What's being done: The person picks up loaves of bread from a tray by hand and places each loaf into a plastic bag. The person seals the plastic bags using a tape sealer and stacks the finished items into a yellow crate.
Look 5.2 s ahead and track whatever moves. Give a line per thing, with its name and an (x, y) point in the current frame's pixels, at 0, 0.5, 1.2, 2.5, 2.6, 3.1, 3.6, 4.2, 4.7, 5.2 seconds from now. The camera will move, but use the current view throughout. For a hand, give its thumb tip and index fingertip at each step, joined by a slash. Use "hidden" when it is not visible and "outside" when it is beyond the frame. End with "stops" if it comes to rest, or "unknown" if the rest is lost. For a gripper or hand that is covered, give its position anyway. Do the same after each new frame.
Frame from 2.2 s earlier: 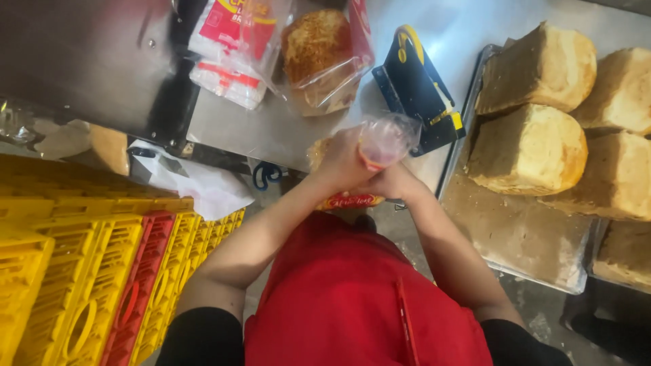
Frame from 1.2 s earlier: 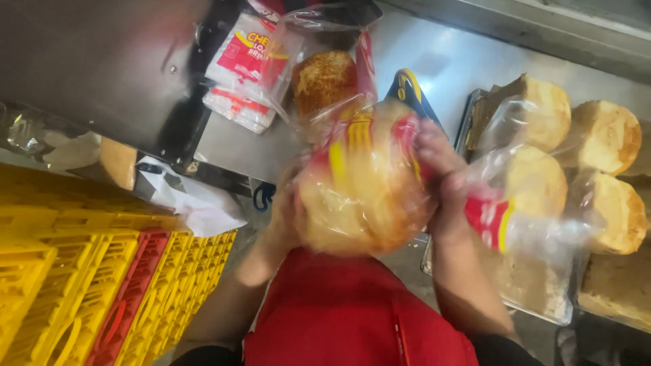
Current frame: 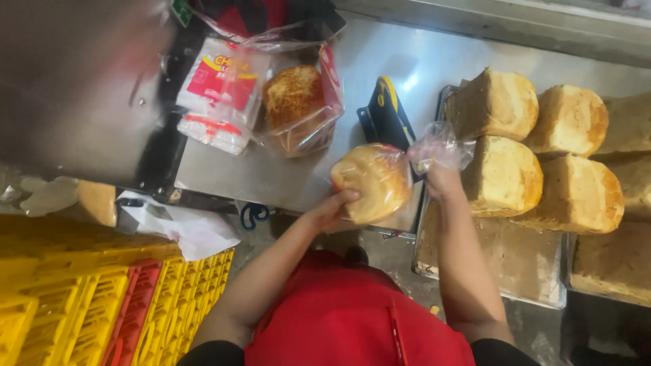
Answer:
bagged cheese loaf: (371, 183) (367, 163) (341, 181) (187, 164) (209, 152) (210, 164) stops
bagged cheese loaf: (299, 107) (299, 107) (299, 107) (287, 141) (291, 144) (309, 150) (327, 163) (319, 185) (330, 206) (329, 202)
black and yellow tape sealer: (388, 120) (388, 120) (397, 129) (391, 130) stops
left hand: (359, 195)/(364, 178) (349, 190)/(333, 132) (339, 205)/(341, 145) (155, 111)/(164, 108) (181, 105)/(171, 95) (261, 200)/(221, 181) (309, 132)/(317, 126) (289, 130)/(301, 127) (344, 188)/(335, 157) (379, 166)/(365, 136)
right hand: (413, 152)/(419, 146) (461, 142)/(439, 152) (399, 151)/(421, 120) (311, 142)/(318, 148) (318, 142)/(327, 154) (360, 156)/(380, 116) (353, 123)/(346, 124) (330, 150)/(331, 149) (324, 177)/(326, 179) (339, 209)/(333, 179)

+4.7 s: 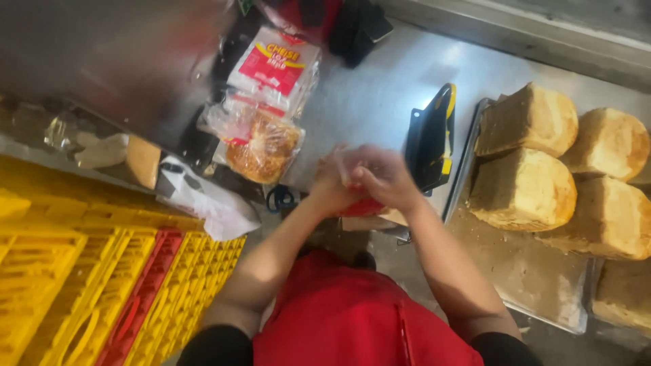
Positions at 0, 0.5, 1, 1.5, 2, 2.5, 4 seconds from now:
bagged cheese loaf: (361, 193) (361, 190) (359, 192) (384, 224) (417, 189) (393, 167) (353, 163)
left hand: (376, 179)/(371, 149) (419, 157)/(407, 128) (410, 107)/(400, 121) (366, 181)/(387, 181) (378, 219)/(405, 179) (370, 159)/(392, 162) (410, 177)/(418, 171)
right hand: (361, 163)/(363, 166) (368, 200)/(364, 171) (361, 179)/(362, 162) (431, 169)/(402, 180) (513, 190)/(467, 169) (443, 147)/(441, 147) (437, 151)/(444, 118)

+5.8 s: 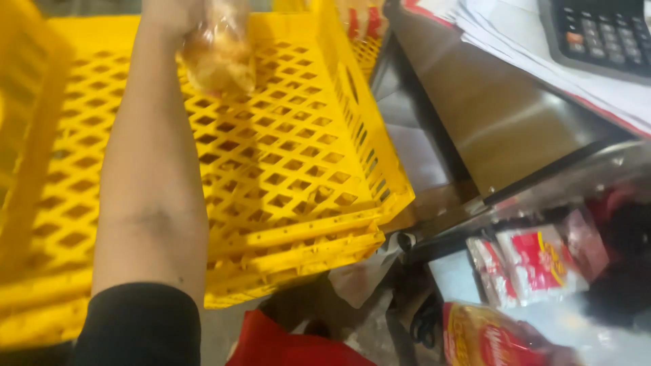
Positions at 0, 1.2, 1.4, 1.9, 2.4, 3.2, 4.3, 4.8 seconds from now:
bagged cheese loaf: (219, 56) outside outside outside outside hidden hidden hidden
bagged cheese loaf: (493, 338) outside outside (346, 3) outside hidden hidden hidden
right hand: (498, 277)/(487, 280) outside outside outside outside outside outside outside

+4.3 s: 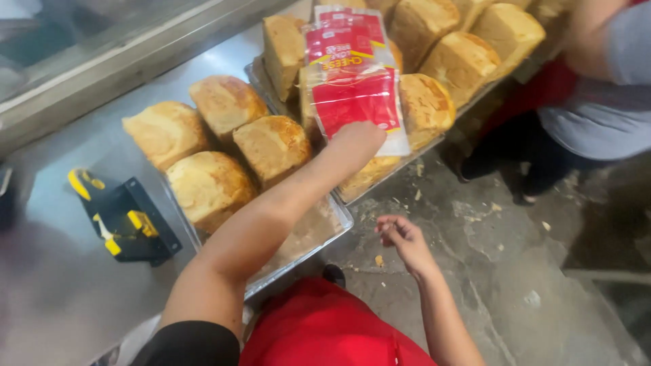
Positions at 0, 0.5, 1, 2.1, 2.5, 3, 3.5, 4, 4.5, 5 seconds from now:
golden bread loaf: (211, 188) (211, 188) (211, 188) (223, 175) (231, 176) (185, 184) (166, 197) (285, 174) (287, 196) (248, 192)
red printed plastic bread bag: (354, 91) (284, 114) (260, 181) (47, 180) (115, 186) (61, 187) outside (93, 137) (131, 180) (133, 218)
left hand: (368, 142)/(370, 144) (257, 152)/(256, 144) (276, 234)/(258, 230) (172, 157)/(190, 154) (204, 177)/(195, 163) (138, 207)/(161, 177) (106, 212)/(120, 175) (71, 155)/(51, 135) (114, 152)/(104, 150) (162, 205)/(187, 216)
right hand: (384, 226)/(378, 222) (369, 183)/(366, 175) (322, 218)/(323, 217) (275, 185)/(271, 192) (273, 168)/(264, 179) (228, 191)/(226, 183) (228, 183)/(223, 138) (290, 151)/(260, 137) (295, 163)/(264, 145) (257, 172)/(224, 164)

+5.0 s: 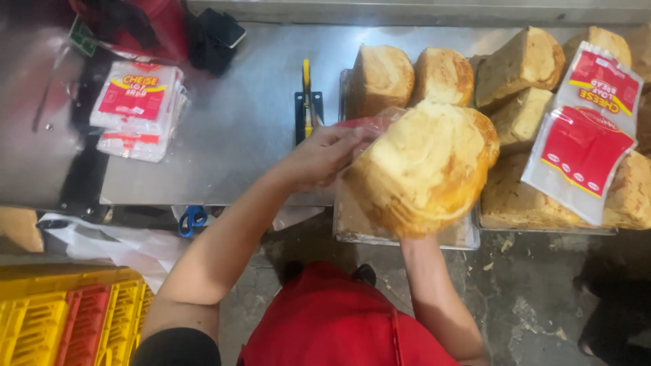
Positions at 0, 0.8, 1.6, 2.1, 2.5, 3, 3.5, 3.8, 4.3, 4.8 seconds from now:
golden bread loaf: (422, 168) (261, 182) (237, 151) (234, 160) (215, 164) (233, 140) (230, 137) (202, 127) stops
red printed plastic bread bag: (361, 130) (226, 145) (166, 121) (232, 122) (213, 122) (282, 159) (261, 142) (206, 118) stops
red printed plastic bread bag: (585, 130) (585, 130) (585, 130) (585, 130) (585, 130) (585, 130) (585, 130) (585, 130) (585, 130) (607, 139)
left hand: (365, 133)/(363, 152) (204, 143)/(215, 136) (284, 203)/(290, 188) (232, 205)/(204, 192) (253, 206)/(247, 189) (293, 243)/(294, 242) (302, 224)/(306, 229) (241, 171)/(251, 160) (508, 212)/(527, 202) (557, 190)/(563, 186)
right hand: (440, 156)/(411, 131) (298, 157)/(270, 146) (274, 159)/(251, 145) (268, 157)/(260, 129) (237, 154)/(227, 127) (244, 131)/(233, 124) (243, 122)/(240, 122) (232, 169)/(225, 140) (420, 236)/(411, 232) (478, 254)/(469, 243)

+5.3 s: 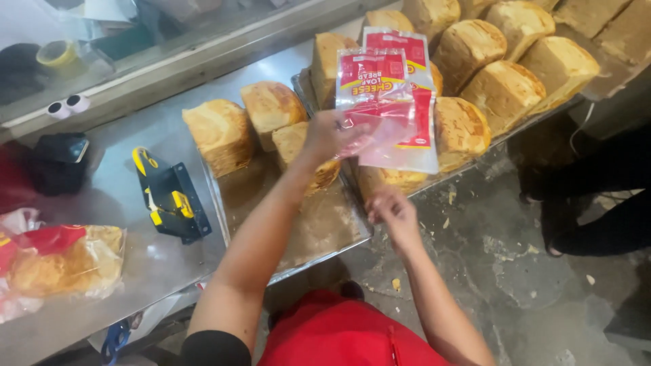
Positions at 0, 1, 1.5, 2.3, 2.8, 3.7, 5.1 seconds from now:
golden bread loaf: (303, 155) (303, 155) (303, 155) (303, 155) (303, 155) (283, 160) (353, 180)
red printed plastic bread bag: (374, 107) (244, 125) (207, 176) (275, 206) (271, 173) (238, 115) (230, 140)
red printed plastic bread bag: (407, 112) (401, 98) (388, 110) stops
left hand: (362, 126)/(346, 131) (219, 164)/(218, 160) (211, 199)/(211, 196) (223, 200)/(213, 195) (213, 161)/(212, 149) (260, 156)/(265, 152) (189, 163)/(175, 150)
right hand: (376, 200)/(380, 186) (430, 122)/(431, 117) (416, 162)/(424, 145) (321, 227)/(325, 201) (333, 178)/(337, 167) (319, 161)/(308, 163) (379, 177)/(352, 158)

